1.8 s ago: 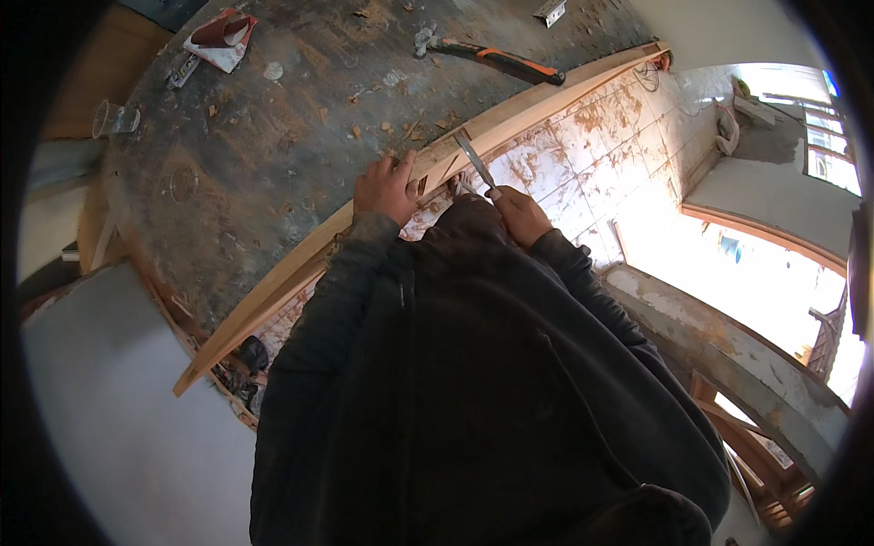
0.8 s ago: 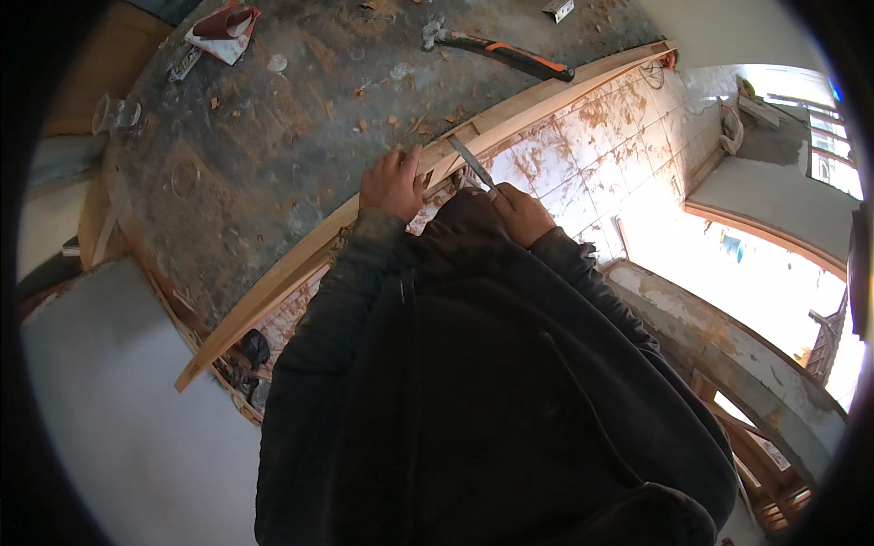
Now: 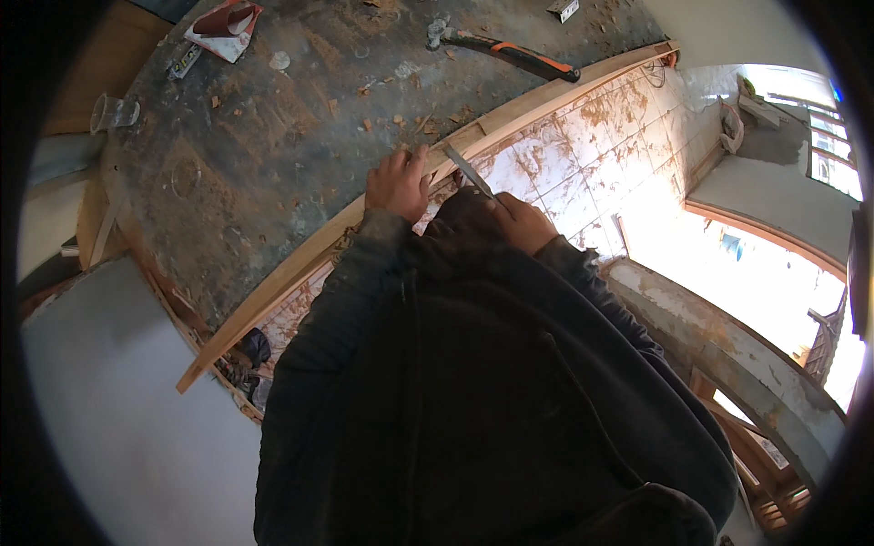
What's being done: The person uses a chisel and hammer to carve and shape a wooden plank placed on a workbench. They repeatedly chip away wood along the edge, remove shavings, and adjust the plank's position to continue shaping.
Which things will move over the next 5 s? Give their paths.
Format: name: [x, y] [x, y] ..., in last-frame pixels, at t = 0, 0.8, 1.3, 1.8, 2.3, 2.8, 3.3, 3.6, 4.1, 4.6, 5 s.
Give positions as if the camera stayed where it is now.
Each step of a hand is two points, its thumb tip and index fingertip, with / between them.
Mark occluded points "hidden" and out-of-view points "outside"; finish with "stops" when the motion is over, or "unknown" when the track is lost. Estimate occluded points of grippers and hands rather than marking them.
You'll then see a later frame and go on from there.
chisel with orange handle: [493, 199] [491, 205] [484, 211] [474, 206] [473, 203] [471, 205] [479, 204] [482, 200] [486, 204] [481, 201] [495, 200]
right hand: [493, 205]/[493, 204] [485, 211]/[490, 212] [482, 217]/[488, 217] [473, 217]/[477, 215] [473, 212]/[470, 218] [469, 214]/[469, 220] [478, 214]/[478, 218] [477, 207]/[479, 210] [482, 212]/[489, 213] [472, 204]/[479, 211] [491, 207]/[495, 210]

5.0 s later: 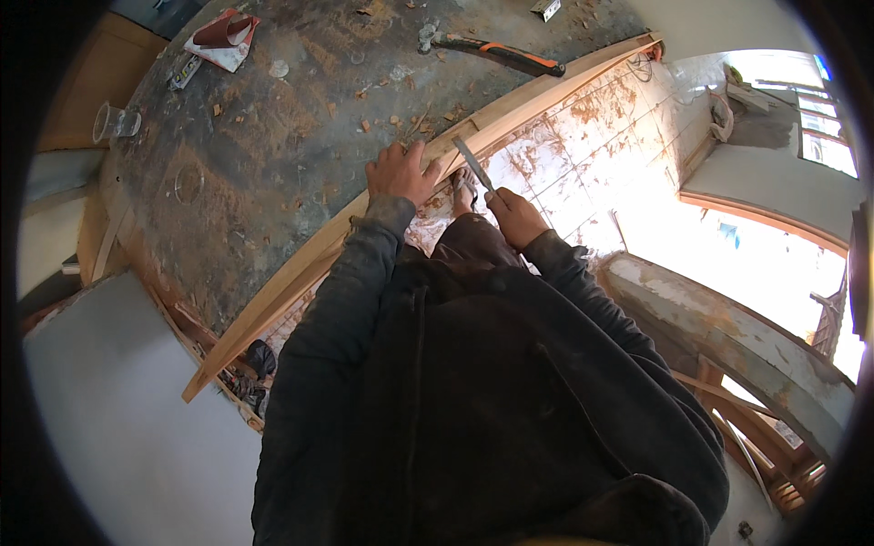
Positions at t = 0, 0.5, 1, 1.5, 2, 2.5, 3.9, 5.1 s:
chisel with orange handle: [492, 192] [502, 186] [504, 175] [506, 181] [509, 180] [494, 181] [470, 199] [513, 15]
left hand: [435, 165]/[418, 145] [433, 146]/[415, 147] [431, 144]/[415, 153] [426, 145]/[410, 153] [429, 146]/[415, 152] [433, 145]/[421, 143] [418, 136]/[413, 126] [406, 157]/[398, 164]
right hand: [488, 199]/[492, 203] [498, 196]/[500, 202] [495, 187]/[499, 190] [498, 191]/[502, 196] [503, 190]/[508, 193] [486, 191]/[492, 194] [478, 211]/[481, 205] [520, 30]/[520, 24]

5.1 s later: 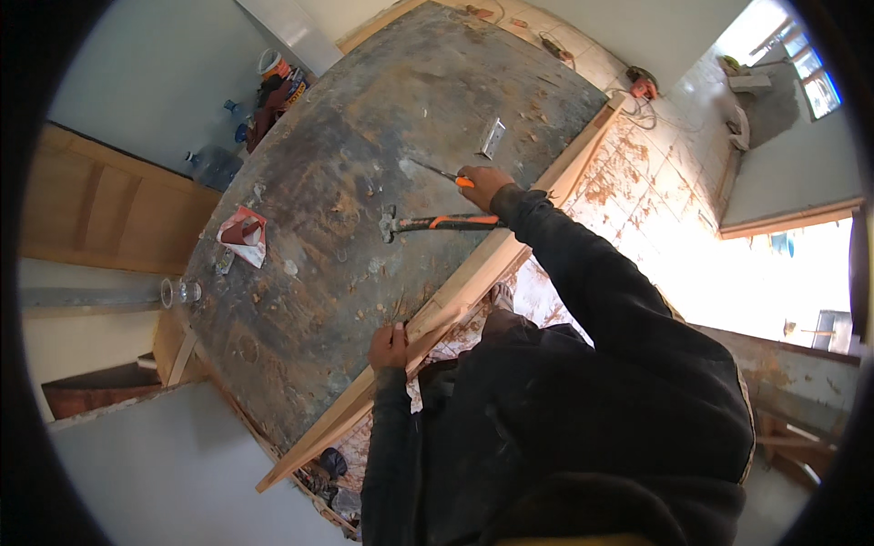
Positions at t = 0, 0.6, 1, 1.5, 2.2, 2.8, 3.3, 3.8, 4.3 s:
silver metal hinge: [492, 136] [502, 159] [457, 313] [432, 330] [434, 318] stops
left hand: [401, 329]/[399, 333] [431, 339]/[426, 339] [458, 341]/[458, 336] [427, 350]/[431, 341] [429, 336]/[429, 327] [421, 336]/[431, 334] [424, 342]/[421, 346] [426, 345]/[418, 331] [428, 343]/[421, 328]
right hand: [467, 186]/[469, 174] [497, 163]/[491, 164] [458, 323]/[455, 325] [435, 335]/[435, 339] [451, 305]/[455, 308] [447, 318]/[452, 311] [445, 313]/[457, 304] [443, 305]/[448, 318] [453, 310]/[460, 311]

